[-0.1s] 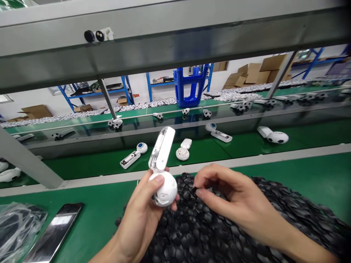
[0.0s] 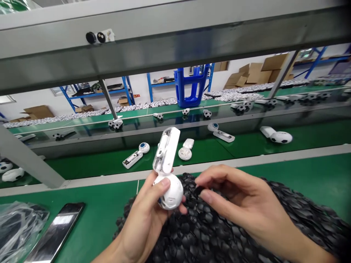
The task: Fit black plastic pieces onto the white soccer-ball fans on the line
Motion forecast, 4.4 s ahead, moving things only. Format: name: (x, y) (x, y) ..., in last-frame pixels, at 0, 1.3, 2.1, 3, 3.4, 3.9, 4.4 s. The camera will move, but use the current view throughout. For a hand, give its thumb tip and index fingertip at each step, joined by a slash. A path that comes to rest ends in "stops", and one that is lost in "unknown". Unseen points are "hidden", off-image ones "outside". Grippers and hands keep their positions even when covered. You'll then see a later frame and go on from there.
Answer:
white soccer-ball fan: (168, 172) (176, 175) (195, 182) (163, 166) (143, 159) (144, 168) (161, 176)
black plastic pentagon piece: hidden (204, 210) hidden (160, 182) (135, 166) hidden hidden
black plastic pentagon piece: hidden hidden hidden hidden hidden (196, 207) (186, 203)
left hand: (170, 173)/(175, 170) (179, 190)/(183, 182) (190, 210)/(191, 184) (185, 196)/(175, 173) (160, 175)/(143, 149) (151, 176)/(154, 163) (177, 206)/(184, 180)
right hand: (199, 189)/(197, 186) (209, 218)/(200, 216) (184, 212)/(179, 184) (189, 229)/(180, 210) (194, 233)/(197, 237) (214, 219)/(197, 217) (182, 203)/(188, 196)

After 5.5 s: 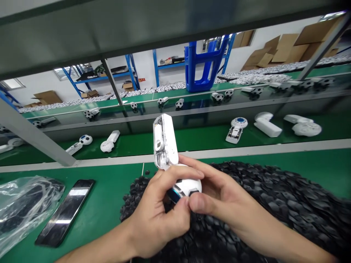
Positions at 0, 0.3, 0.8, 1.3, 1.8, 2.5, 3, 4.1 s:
white soccer-ball fan: (174, 162) (176, 169) (156, 151) (166, 157) (177, 169) (181, 171) (185, 181) (157, 157)
black plastic pentagon piece: (194, 193) (175, 171) (153, 145) (163, 148) (175, 166) (185, 168) (184, 181) hidden
black plastic pentagon piece: hidden hidden hidden hidden (208, 197) (196, 190) hidden (151, 142)
left hand: (198, 200)/(204, 179) (210, 211)/(205, 192) (169, 156)/(155, 134) (172, 160)/(168, 143) (182, 191)/(176, 148) (193, 192)/(187, 153) (212, 214)/(189, 165) (166, 162)/(153, 145)
right hand: (177, 196)/(170, 153) (182, 204)/(179, 163) (192, 205)/(183, 208) (203, 202)/(181, 201) (232, 205)/(203, 211) (186, 198)/(187, 152) (180, 200)/(180, 157) (188, 211)/(195, 219)

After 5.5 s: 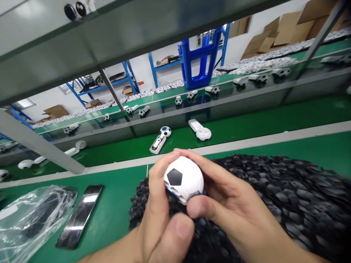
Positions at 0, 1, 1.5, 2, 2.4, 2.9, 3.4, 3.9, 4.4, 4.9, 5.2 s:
white soccer-ball fan: (184, 180) (148, 162) (152, 167) (155, 173) (174, 183) (180, 184) (180, 182) (182, 180) (185, 185) (193, 195) (194, 196)
black plastic pentagon piece: (174, 177) (130, 141) hidden hidden hidden hidden hidden hidden hidden hidden hidden
black plastic pentagon piece: (195, 195) (143, 156) (147, 154) (150, 152) (171, 162) (179, 165) (177, 166) (184, 170) (187, 172) (198, 180) (198, 183)
black plastic pentagon piece: hidden hidden hidden hidden hidden (206, 199) (207, 197) (192, 194) (192, 196) hidden hidden
left hand: (189, 204)/(179, 155) (158, 163)/(143, 134) unknown
right hand: (177, 196)/(176, 157) (189, 204)/(191, 206) (206, 233)/(199, 237) (187, 169)/(185, 176) (221, 195)/(197, 184) (222, 217)/(193, 213) (215, 213)/(196, 195) (193, 192)/(199, 201) (189, 208)/(209, 206) (181, 209)/(171, 170) (186, 205)/(173, 183)

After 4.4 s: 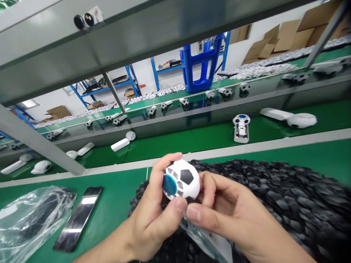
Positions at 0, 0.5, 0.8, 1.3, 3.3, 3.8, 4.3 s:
white soccer-ball fan: (184, 188) (193, 199) (194, 200) (198, 156) (267, 122) stops
white soccer-ball fan: (123, 142) (123, 142) (123, 142) (123, 142) (165, 134) (162, 153) (177, 171)
black plastic pentagon piece: (186, 176) (197, 185) (197, 187) (192, 154) hidden hidden hidden
left hand: (182, 196)/(179, 157) (199, 200)/(198, 168) (225, 237)/(201, 172) (199, 207)/(163, 137) (166, 136)/(161, 137) (167, 152)/(173, 159) (190, 177)/(191, 170)
right hand: (187, 212)/(207, 211) (180, 213)/(171, 173) (184, 209)/(172, 186) (184, 171)/(176, 132) unknown

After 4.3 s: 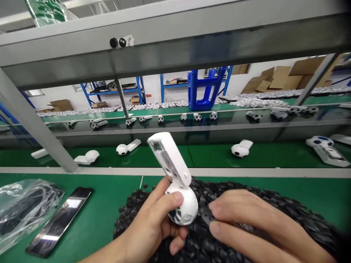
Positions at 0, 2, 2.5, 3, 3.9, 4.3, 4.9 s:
white soccer-ball fan: (177, 181) (199, 202) (160, 158) (153, 158) (176, 175) (181, 179) (175, 179)
black plastic pentagon piece: (207, 216) hidden (164, 174) (163, 172) hidden hidden hidden
black plastic pentagon piece: hidden hidden hidden hidden (193, 211) (196, 213) (186, 200)
left hand: (189, 188)/(188, 183) (206, 211)/(196, 186) (182, 177)/(173, 169) (181, 179)/(130, 138) (192, 218)/(203, 192) (196, 219)/(205, 198) (200, 207)/(192, 180)
right hand: (229, 227)/(206, 225) (187, 195)/(175, 191) (198, 247)/(191, 252) unknown

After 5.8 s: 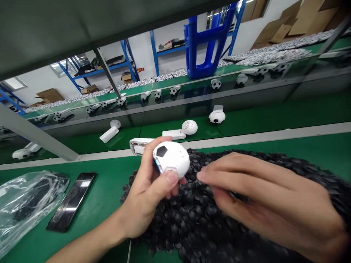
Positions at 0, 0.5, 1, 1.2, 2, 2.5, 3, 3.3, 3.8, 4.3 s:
white soccer-ball fan: (166, 157) (169, 163) (173, 167) (174, 169) (170, 161) (137, 152) (179, 177) (184, 178) (191, 187) (165, 186)
black plastic pentagon piece: (161, 151) (172, 165) (180, 167) (182, 170) hidden hidden hidden hidden hidden hidden
black plastic pentagon piece: hidden (203, 195) (194, 190) (196, 190) (164, 163) (170, 162) (175, 160) (180, 165) (186, 173) (157, 145)
black plastic pentagon piece: hidden hidden hidden hidden hidden hidden (193, 187) (195, 188) (180, 176) (167, 165)
left hand: (179, 167)/(170, 140) (186, 191)/(180, 146) (189, 191)/(186, 149) (191, 191)/(190, 151) (192, 184)/(173, 144) (128, 136)/(141, 130) (188, 174)/(180, 155) (192, 181)/(186, 161) (210, 202)/(195, 168) (187, 177)/(171, 146)
right hand: (210, 179)/(196, 183) (229, 219)/(199, 216) (194, 187)/(195, 162) (188, 191)/(185, 150) (188, 189)/(179, 157) (192, 189)/(188, 196) (196, 185)/(197, 187) (193, 188)/(196, 166) (184, 196)/(176, 161) (193, 203)/(184, 183)

